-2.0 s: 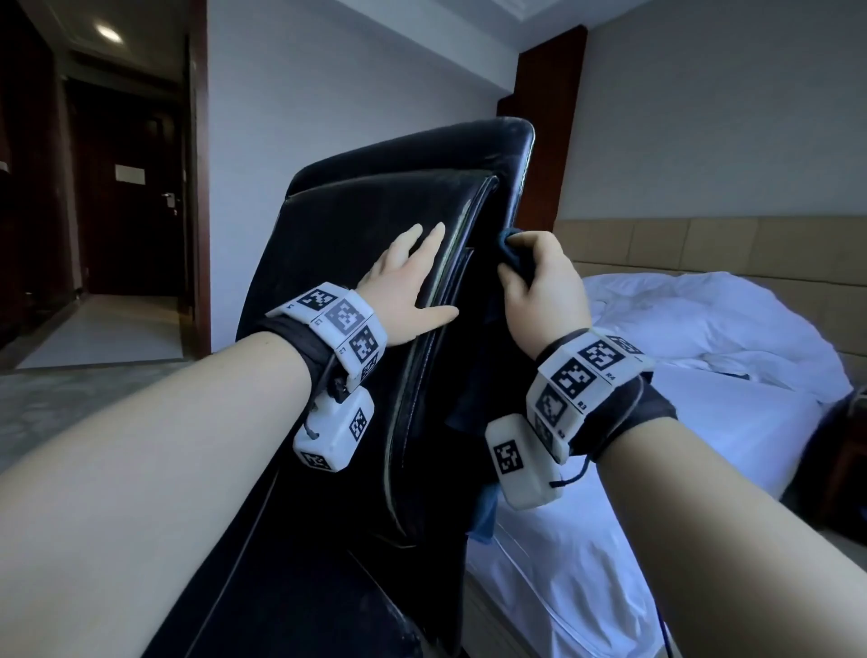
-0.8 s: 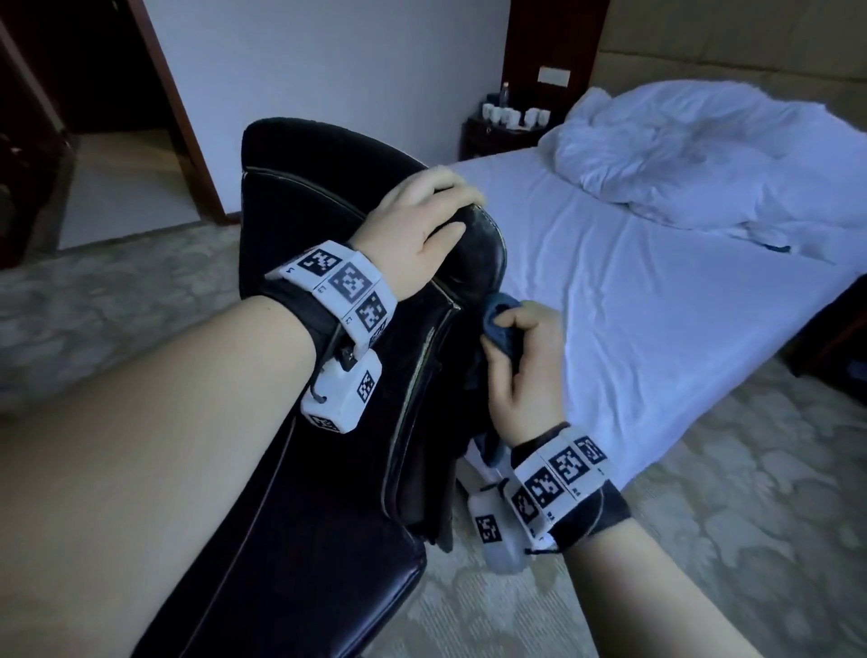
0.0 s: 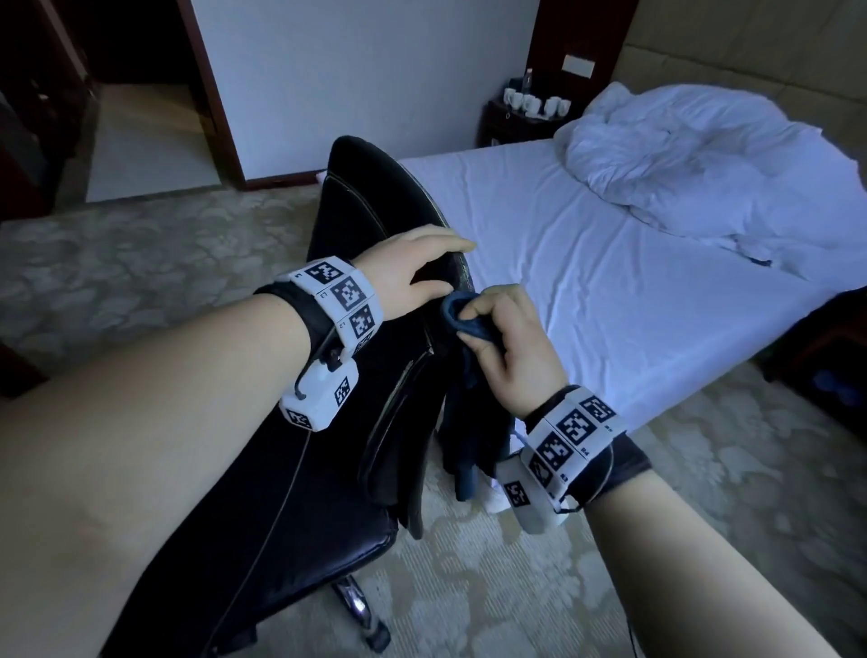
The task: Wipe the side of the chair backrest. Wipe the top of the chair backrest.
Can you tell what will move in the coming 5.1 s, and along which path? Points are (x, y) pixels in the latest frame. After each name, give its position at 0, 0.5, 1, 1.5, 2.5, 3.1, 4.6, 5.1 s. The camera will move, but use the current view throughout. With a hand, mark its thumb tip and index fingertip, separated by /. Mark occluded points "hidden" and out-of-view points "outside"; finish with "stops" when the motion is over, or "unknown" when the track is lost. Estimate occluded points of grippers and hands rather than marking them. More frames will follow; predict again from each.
black leather office chair: (379, 400) (359, 402) (333, 447) (297, 507) outside outside outside outside
dark blue cloth: (470, 380) (465, 340) (460, 449) (427, 408) (298, 555) (223, 608) (290, 496) (338, 554)
left hand: (443, 285)/(466, 243) (391, 287)/(460, 231) (381, 338)/(389, 282) (356, 426)/(370, 353) (154, 621)/(209, 477) (103, 573)/(129, 465) outside/(15, 493) (25, 532)/(94, 453)
right hand: (464, 323)/(463, 315) (463, 291)/(459, 282) (437, 374)/(443, 359) (416, 335)/(419, 319) (270, 439)/(267, 415) (212, 466)/(224, 433) (251, 415)/(260, 387) (298, 420)/(300, 381)

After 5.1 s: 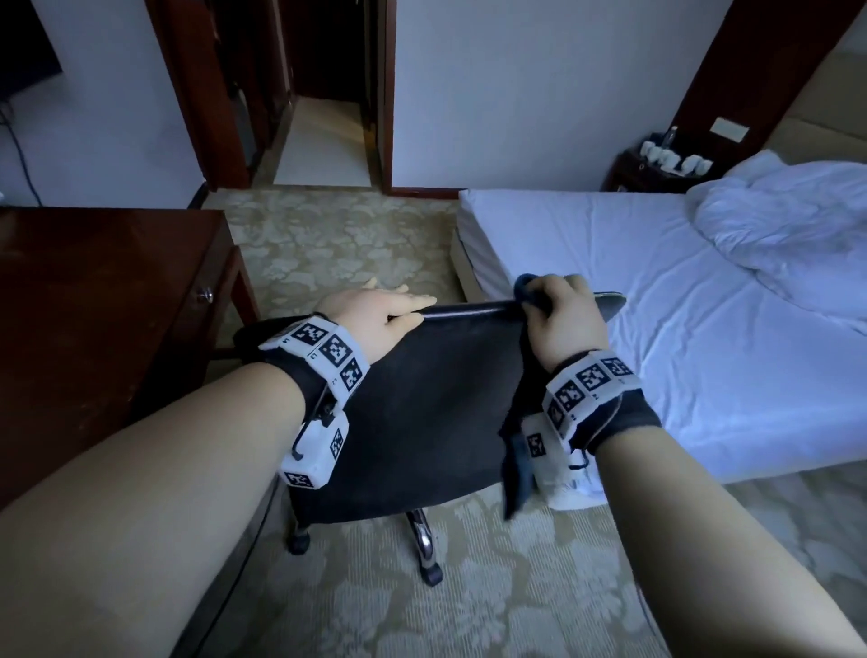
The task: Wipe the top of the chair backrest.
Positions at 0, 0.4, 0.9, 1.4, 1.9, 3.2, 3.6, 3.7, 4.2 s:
black leather office chair: (427, 414) (402, 411) (395, 413) (409, 413) (433, 419) (468, 418) (466, 415) (461, 415) (441, 422)
dark blue cloth: (526, 380) (482, 388) (497, 370) (476, 377) (531, 368) (552, 374) (587, 373) (600, 373) (550, 392)
left hand: (418, 310)/(434, 292) (407, 308)/(425, 291) (400, 309)/(420, 291) (433, 313)/(453, 292) (468, 310)/(468, 298) (514, 324)/(520, 307) (504, 323)/(519, 312) (498, 322)/(514, 313) (470, 328)/(497, 318)
right hand: (528, 302)/(528, 286) (509, 309)/(499, 295) (520, 308)/(512, 294) (502, 312)/(503, 304) (523, 312)/(524, 304) (576, 311)/(574, 307) (615, 314)/(612, 320) (623, 326)/(620, 328) (590, 336)/(598, 342)

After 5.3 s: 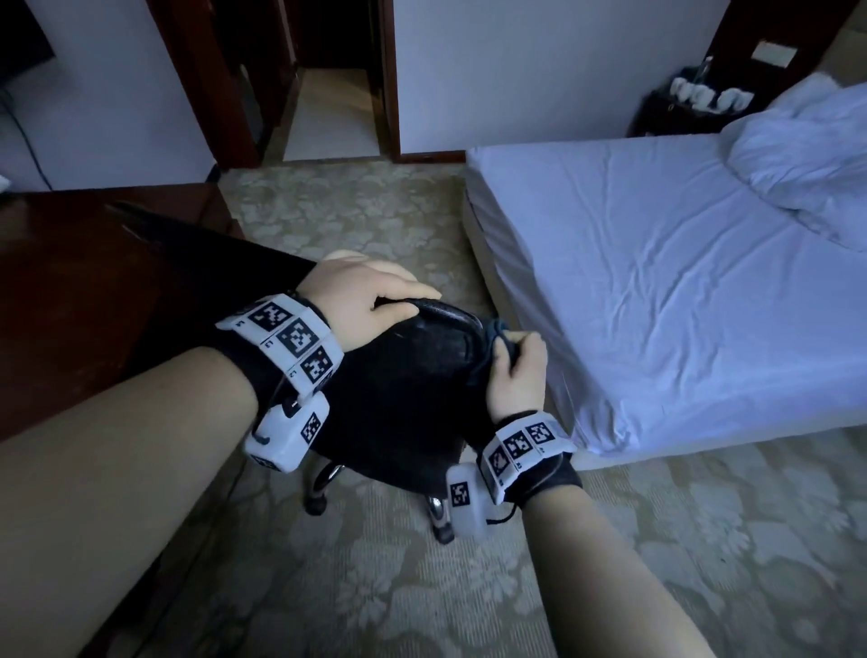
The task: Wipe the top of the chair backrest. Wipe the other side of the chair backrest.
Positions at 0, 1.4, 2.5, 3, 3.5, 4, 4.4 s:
black leather office chair: (373, 387) (244, 441) (261, 436) (266, 434) (273, 439) (279, 436) (280, 423)
dark blue cloth: (485, 373) (261, 389) (256, 426) (251, 398) (264, 417) (272, 422) (295, 443)
left hand: (425, 296)/(444, 283) (170, 310)/(197, 275) (214, 357)/(199, 331) (219, 342)/(202, 312) (221, 344)/(206, 320) (229, 347)/(221, 331) (238, 361)/(222, 335)
right hand: (500, 342)/(499, 344) (233, 336)/(223, 323) (227, 387)/(214, 373) (200, 345)/(185, 330) (207, 355)/(192, 340) (230, 369)/(213, 354) (263, 408)/(250, 391)

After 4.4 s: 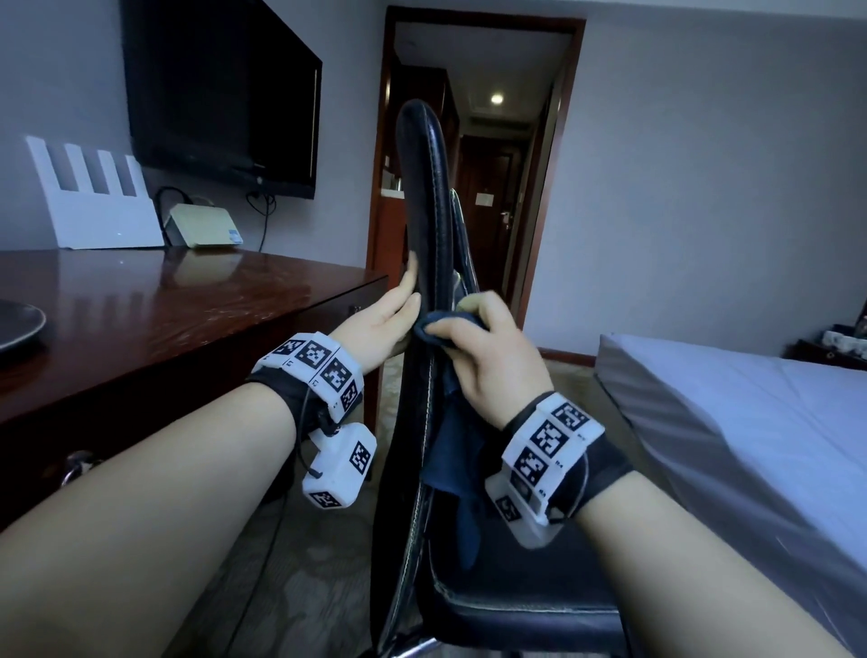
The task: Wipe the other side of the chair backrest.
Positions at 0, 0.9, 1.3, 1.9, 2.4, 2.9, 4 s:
black leather office chair: (427, 421) (431, 415) (423, 415) (438, 393) (431, 400) (433, 397) (435, 393)
dark blue cloth: (457, 434) (450, 485) (442, 452) (444, 518) (438, 477) (452, 459) (449, 400)
left hand: (422, 293)/(421, 252) (422, 341)/(425, 302) (421, 354)/(426, 316) (416, 389)/(418, 347) (421, 392)/(423, 351) (424, 391)/(425, 347) (424, 369)/(420, 324)
right hand: (445, 342)/(428, 323) (445, 405)/(425, 387) (436, 361)/(422, 340) (447, 436)/(428, 418) (447, 392)/(431, 369) (463, 364)/(448, 346) (453, 302)/(444, 283)

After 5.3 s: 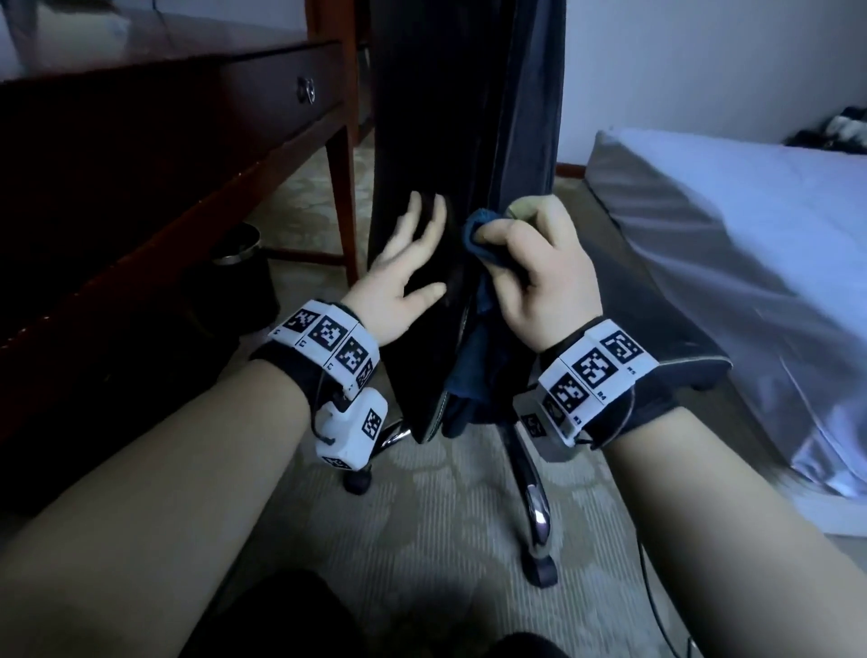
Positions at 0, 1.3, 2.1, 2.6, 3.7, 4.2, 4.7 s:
black leather office chair: (467, 190) (488, 274) (475, 273) (489, 308) (469, 328) (461, 336) (464, 343)
dark blue cloth: (481, 332) (487, 415) (483, 393) (487, 439) (465, 472) (450, 490) (453, 490)
left hand: (444, 283)/(438, 197) (458, 328)/(457, 278) (446, 363)/(440, 317) (451, 378)/(449, 335) (429, 383)/(416, 338) stops
right hand: (493, 259)/(482, 233) (494, 349)/(486, 334) (491, 351)/(485, 327) (494, 387)/(487, 366) (458, 425)/(452, 414) (439, 466)/(435, 456) (450, 452)/(445, 440)

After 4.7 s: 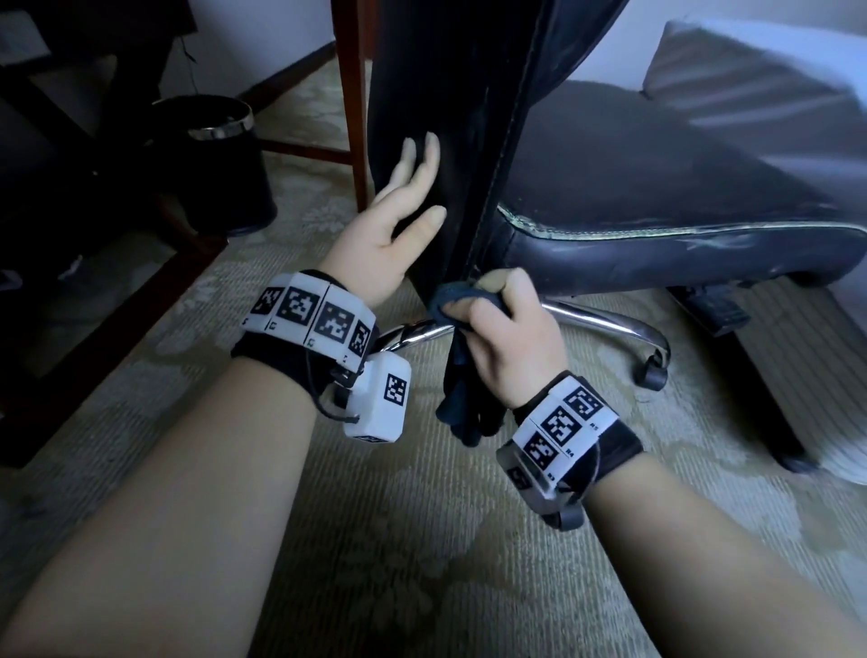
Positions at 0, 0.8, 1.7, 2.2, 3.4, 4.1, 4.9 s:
black leather office chair: (501, 122) outside outside outside outside outside outside
dark blue cloth: (465, 366) (472, 245) outside hidden outside outside outside
left hand: (441, 204)/(422, 124) (448, 132)/(439, 51) unknown
right hand: (463, 313)/(457, 291) (504, 137)/(489, 86) unknown

